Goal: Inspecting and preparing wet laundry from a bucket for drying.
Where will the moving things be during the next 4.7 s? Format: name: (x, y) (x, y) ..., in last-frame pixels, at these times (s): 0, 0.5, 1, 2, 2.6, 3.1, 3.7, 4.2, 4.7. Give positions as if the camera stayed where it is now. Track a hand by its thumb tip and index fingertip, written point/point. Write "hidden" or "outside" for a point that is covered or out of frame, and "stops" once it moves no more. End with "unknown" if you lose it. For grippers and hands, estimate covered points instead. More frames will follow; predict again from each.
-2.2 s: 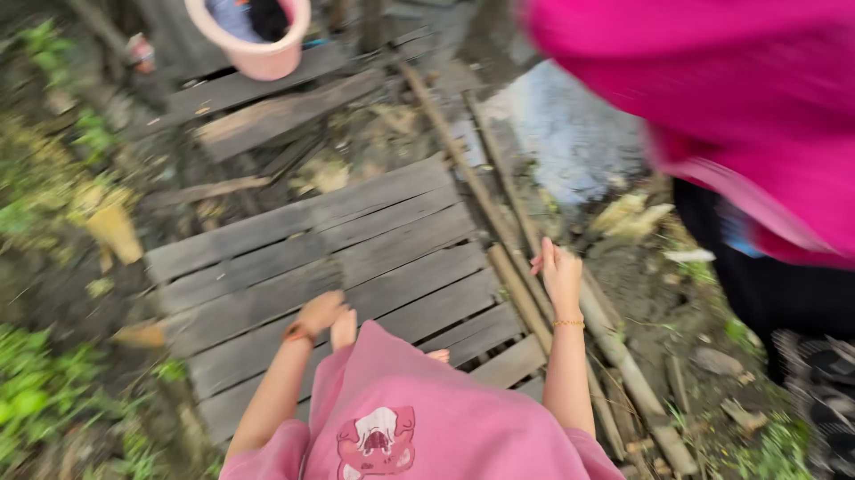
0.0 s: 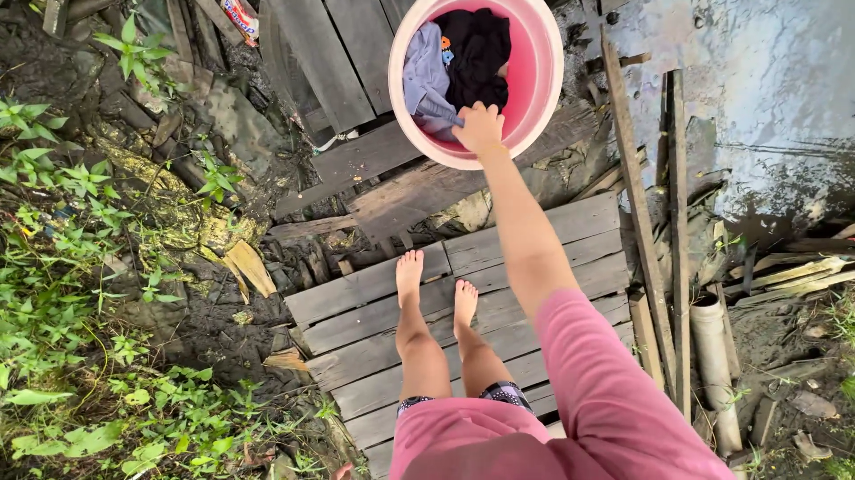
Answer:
black garment with orange print: (476, 56) (475, 49) (490, 53) outside outside outside outside outside outside
right hand: (455, 132)/(461, 118) (457, 87)/(484, 63) (517, 56)/(525, 43) outside outside outside outside outside outside

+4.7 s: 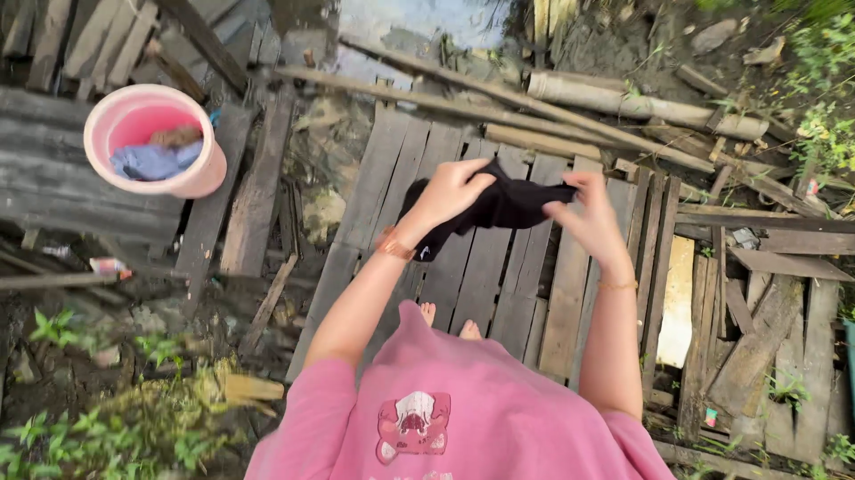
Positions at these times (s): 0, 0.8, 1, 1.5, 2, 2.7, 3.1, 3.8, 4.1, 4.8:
black garment with orange print: (492, 204) (534, 260) (546, 243) (582, 244) (557, 234) (493, 220) (549, 242) (569, 275) (590, 275) (630, 247)
left hand: (488, 175)/(489, 165) (497, 255)/(500, 228) (498, 228)/(491, 211) (495, 250)/(486, 237) (523, 208)/(531, 210) (562, 205)/(573, 191) (562, 196)/(568, 188) (569, 258)/(571, 235) (564, 234)/(564, 227) (660, 240)/(664, 227)
right hand: (547, 209)/(565, 174) (563, 229)/(561, 227) (600, 222)/(600, 225) (666, 208)/(666, 209) (611, 221)/(613, 223) (522, 255)/(532, 224) (544, 248)/(547, 250) (626, 229)/(614, 239) (666, 238)/(656, 247) (610, 253)/(600, 241)

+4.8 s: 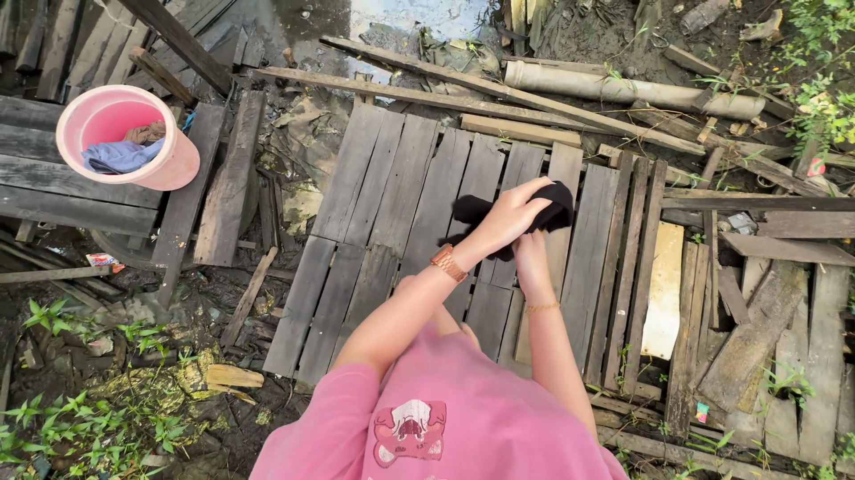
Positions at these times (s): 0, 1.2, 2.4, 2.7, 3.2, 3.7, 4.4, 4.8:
black garment with orange print: (532, 213) (504, 208) (405, 168) (404, 168) (397, 190) (439, 198) (486, 236) (491, 244)
left hand: (546, 199)/(553, 188) (500, 230)/(507, 214) (310, 125)/(327, 130) (282, 97)/(306, 110) (271, 114)/(292, 136) (339, 135)/(339, 141) (435, 194)/(427, 195) (445, 205)/(437, 204)
right hand: (521, 222)/(515, 211) (503, 210)/(505, 191) (531, 140)/(533, 157) (556, 135)/(550, 166) (526, 146)/(525, 164) (547, 174)/(568, 184) (545, 193)/(568, 199) (548, 202)/(569, 210)

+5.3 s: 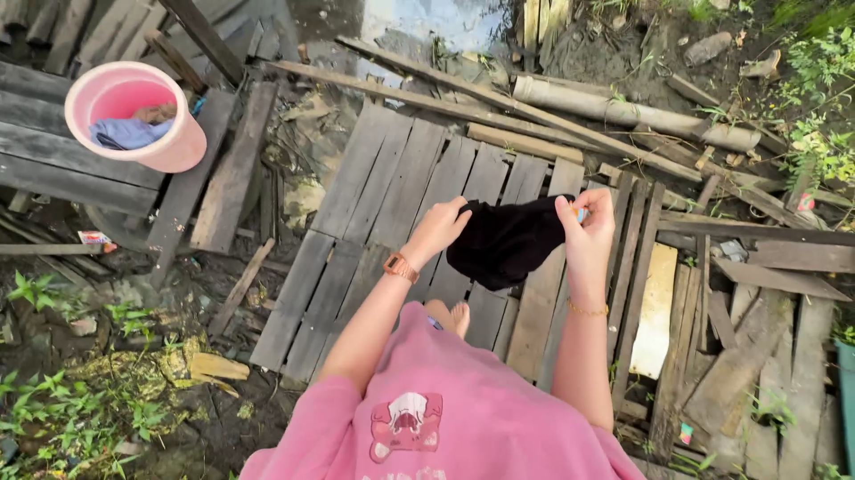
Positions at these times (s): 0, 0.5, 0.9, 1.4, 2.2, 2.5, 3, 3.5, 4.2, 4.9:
black garment with orange print: (505, 240) (483, 232) (458, 220) (418, 194) (347, 199) (305, 173) (274, 174) (275, 180) (291, 171) (341, 187)
left hand: (469, 209)/(464, 205) (436, 207)/(431, 206) (404, 191)/(398, 191) (325, 170)/(318, 173) (348, 171)/(334, 164) (300, 159)/(300, 149) (256, 137)/(267, 120) (264, 149)/(275, 131) (273, 150)/(283, 132) (340, 176)/(333, 158)
right hand: (559, 197)/(577, 206) (534, 192)/(553, 199) (508, 179)/(527, 184) (512, 138)/(531, 147) (412, 158)/(424, 146) (353, 170)/(365, 164) (315, 169)/(335, 162) (313, 169)/(331, 186) (344, 158)/(355, 169) (395, 135)/(392, 146)

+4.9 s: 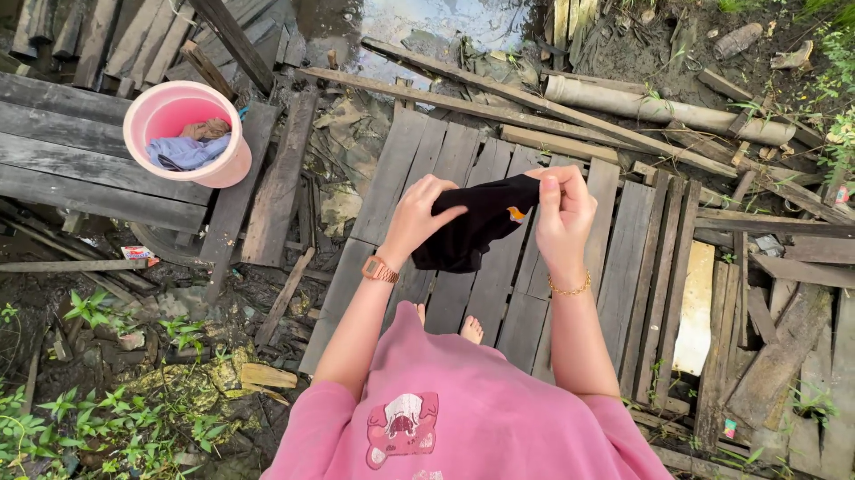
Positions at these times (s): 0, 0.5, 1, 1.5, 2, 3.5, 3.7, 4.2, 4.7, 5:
black garment with orange print: (474, 221) (547, 218) (462, 241) (475, 223) (501, 218) (75, 318) (31, 282) outside outside outside
left hand: (462, 207)/(454, 190) (483, 219)/(487, 209) (486, 195)/(483, 196) (463, 183)/(459, 179) (470, 235)/(462, 202) (1, 345)/(5, 338) outside outside outside outside
right hand: (551, 175)/(541, 184) (681, 162)/(665, 171) (534, 214)/(530, 218) (502, 215)/(504, 196) (533, 202)/(545, 192) (130, 275)/(123, 249) (80, 239)/(72, 215) outside outside outside

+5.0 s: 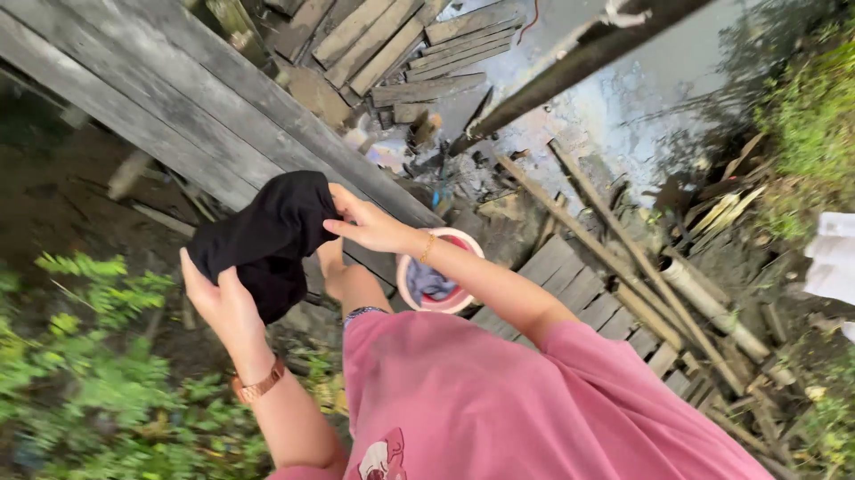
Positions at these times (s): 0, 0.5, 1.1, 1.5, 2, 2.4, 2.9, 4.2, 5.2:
black garment with orange print: (267, 244) (78, 31) outside outside outside outside outside outside outside
left hand: (221, 257)/(196, 239) outside outside outside outside outside outside outside outside
right hand: (322, 223)/(309, 190) outside outside outside outside outside outside outside outside

